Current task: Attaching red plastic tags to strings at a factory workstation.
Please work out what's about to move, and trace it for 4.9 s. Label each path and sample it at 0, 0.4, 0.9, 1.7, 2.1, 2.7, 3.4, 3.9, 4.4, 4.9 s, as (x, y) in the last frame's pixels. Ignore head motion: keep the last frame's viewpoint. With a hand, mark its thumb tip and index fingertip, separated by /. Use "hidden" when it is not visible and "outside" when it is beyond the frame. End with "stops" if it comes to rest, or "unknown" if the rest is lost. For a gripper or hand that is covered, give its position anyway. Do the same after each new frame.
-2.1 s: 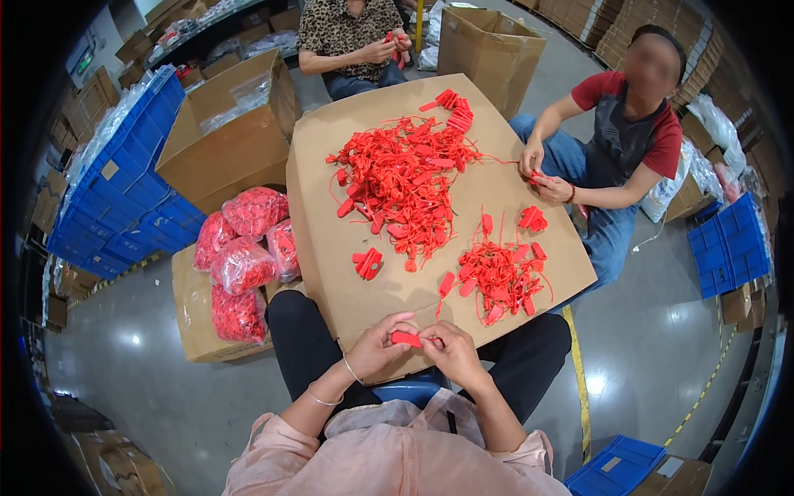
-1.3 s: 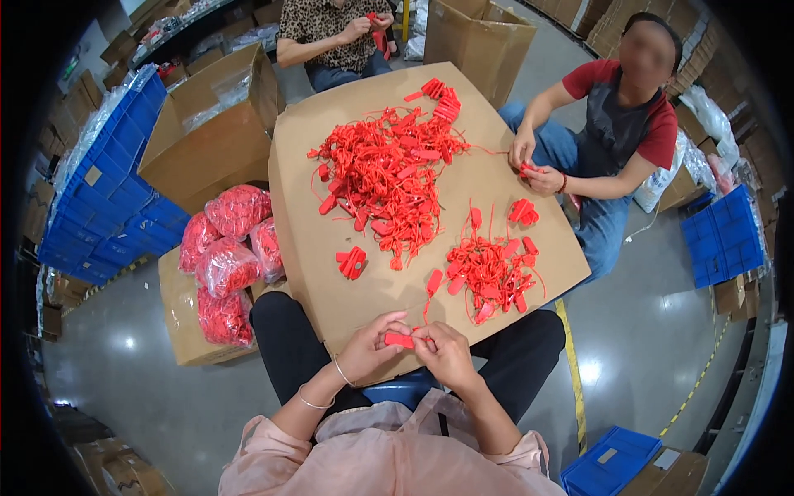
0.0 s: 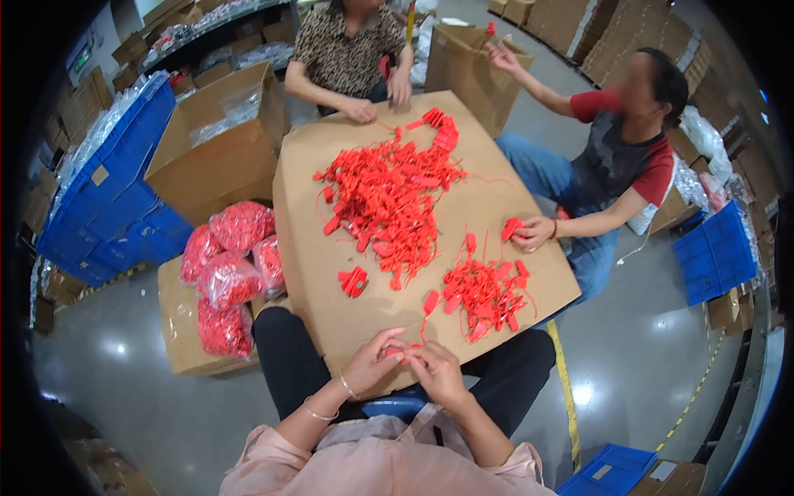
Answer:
red plastic tag set: (396, 353) (398, 353) (394, 342) (414, 343) (400, 345) (397, 376) (386, 354) (388, 354) (391, 371) (392, 367)
left hand: (400, 359)/(404, 331) (396, 358)/(404, 334) (400, 345)/(408, 332) (405, 334)/(409, 335) (390, 342)/(387, 347) (398, 364)/(404, 366) (383, 339)/(389, 346) (382, 334)/(387, 339) (392, 344)/(393, 346) (391, 347)/(392, 346)
right hand: (412, 359)/(410, 354) (406, 360)/(408, 352) (399, 360)/(403, 352) (438, 333)/(431, 332) (439, 336)/(433, 326) (407, 358)/(401, 356) (403, 352)/(392, 347) (405, 353)/(403, 346) (408, 362)/(410, 352) (408, 359)/(409, 351)

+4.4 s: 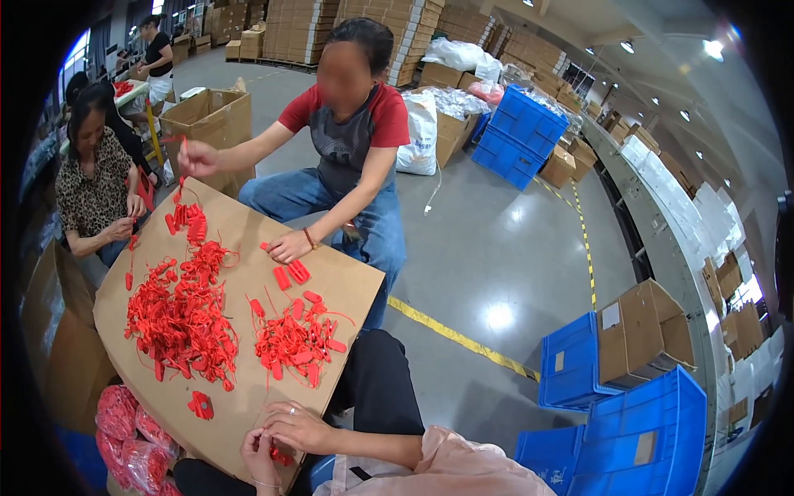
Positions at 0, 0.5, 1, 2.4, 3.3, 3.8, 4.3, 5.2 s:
red plastic tag set: (278, 454) (278, 450) (281, 449) (279, 456) (270, 451) (278, 455) (300, 461) (283, 434)
left hand: (264, 433)/(266, 433) (267, 435)/(267, 433) (272, 437)/(272, 437) (267, 444)/(270, 446) (250, 441)/(256, 445) (260, 442)/(266, 447) (292, 455)/(299, 459) (277, 447)/(277, 434)
right hand: (278, 440)/(271, 432) (278, 437)/(274, 431) (278, 432)/(275, 432) (275, 440)/(272, 441) (278, 447)/(268, 439) (293, 445)/(283, 441) (308, 452)/(297, 451) (295, 423)/(292, 417)

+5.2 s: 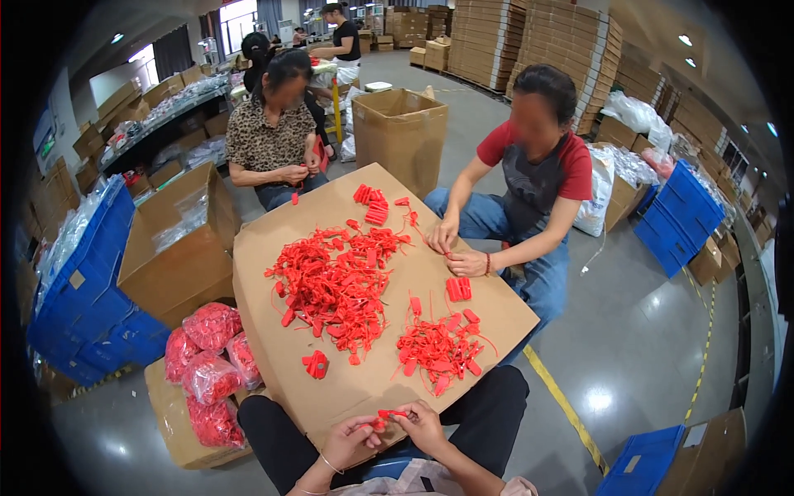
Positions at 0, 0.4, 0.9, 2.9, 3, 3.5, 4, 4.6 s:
red plastic tag set: (381, 422) (385, 425) (382, 426) (350, 416) (352, 422) (369, 440) (374, 442) (381, 435)
left hand: (370, 430)/(375, 419) (378, 434)/(381, 426) (380, 430)/(379, 423) (341, 420)/(342, 415) (342, 426)/(344, 421) (368, 445)/(364, 440) (370, 447)/(373, 441) (375, 436)/(378, 431)
right hand: (397, 417)/(397, 411) (387, 424)/(384, 416) (389, 428)/(383, 418) (377, 461)/(364, 448) (380, 455)/(369, 447) (382, 431)/(378, 428) (381, 433)/(376, 436) (392, 427)/(379, 429)

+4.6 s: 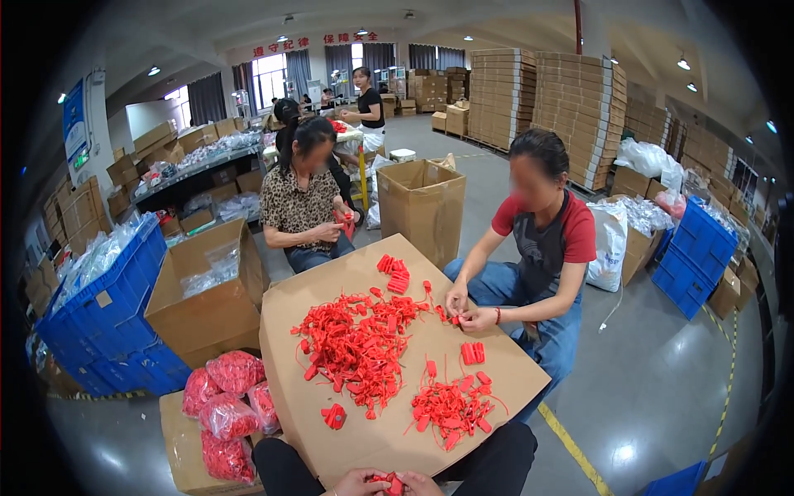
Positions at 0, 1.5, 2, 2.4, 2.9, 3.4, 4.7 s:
red plastic tag set: (391, 484) (406, 455) (408, 184) hidden hidden hidden hidden
left hand: (385, 484)/(389, 480) (374, 478)/(378, 473) (362, 477)/(367, 475) (399, 474)/(408, 475) outside outside (522, 460)/(525, 471)
right hand: (402, 476)/(390, 478) (415, 459)/(403, 460) (423, 203)/(419, 205) (355, 377)/(352, 373) (457, 346)/(451, 346) (581, 343)/(578, 345) (564, 392)/(550, 403)

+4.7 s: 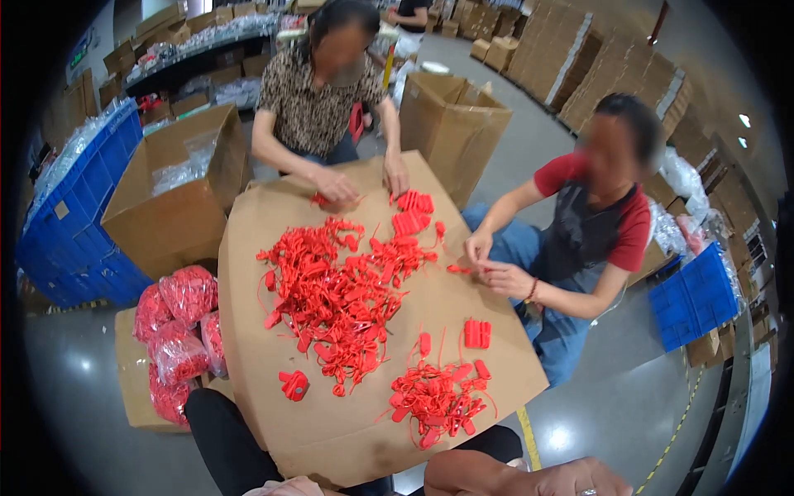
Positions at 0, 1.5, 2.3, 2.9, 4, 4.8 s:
red plastic tag set: hidden hidden (298, 396) hidden (317, 445) (313, 449)
red string with plastic ends: hidden hidden (374, 387) (369, 421) (363, 432) (363, 432)
left hand: (501, 478)/(498, 487) (307, 376)/(300, 363) (303, 397)/(302, 389) (343, 427)/(346, 420) (333, 451)/(334, 444) (315, 443)/(325, 434)
right hand: outside (375, 409)/(375, 408) (373, 404)/(381, 398) (378, 437)/(381, 431) (343, 461)/(341, 449) (344, 464)/(348, 459)

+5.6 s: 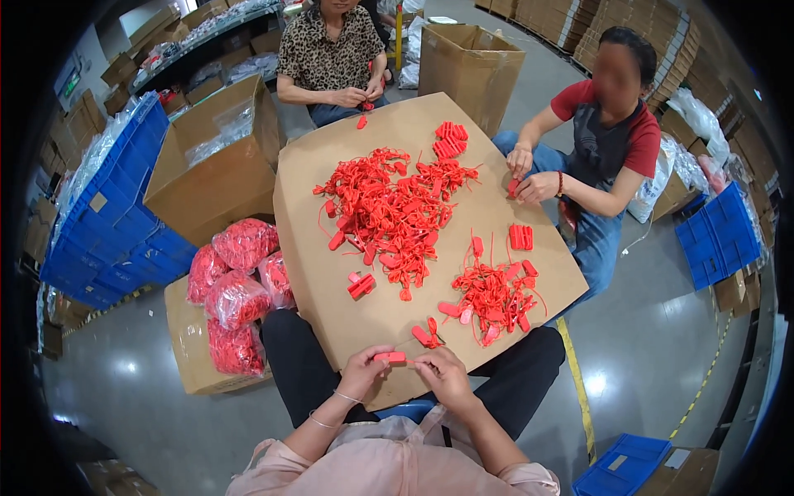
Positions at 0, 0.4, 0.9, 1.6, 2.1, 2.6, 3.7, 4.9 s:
red plastic tag set: (391, 358) (400, 358) (404, 362) (404, 361) (405, 362) (410, 348) (426, 354) (404, 361)
red string with plastic ends: (428, 335) (428, 335) (428, 335) (428, 335) (426, 333) (424, 336) (392, 370) (389, 371)
left hand: (387, 362)/(392, 350) (400, 364)/(403, 350) (406, 367)/(409, 354) (411, 366)/(415, 358) (408, 366)/(412, 347) (411, 356)/(419, 341) (409, 352)/(406, 362) (408, 354)/(414, 358)
right hand: (419, 367)/(420, 362) (422, 365)/(422, 360) (423, 365)/(424, 363) (420, 365)/(423, 362) (415, 365)/(414, 357) (414, 371)/(416, 367) (453, 351)/(452, 345) (425, 365)/(419, 366)

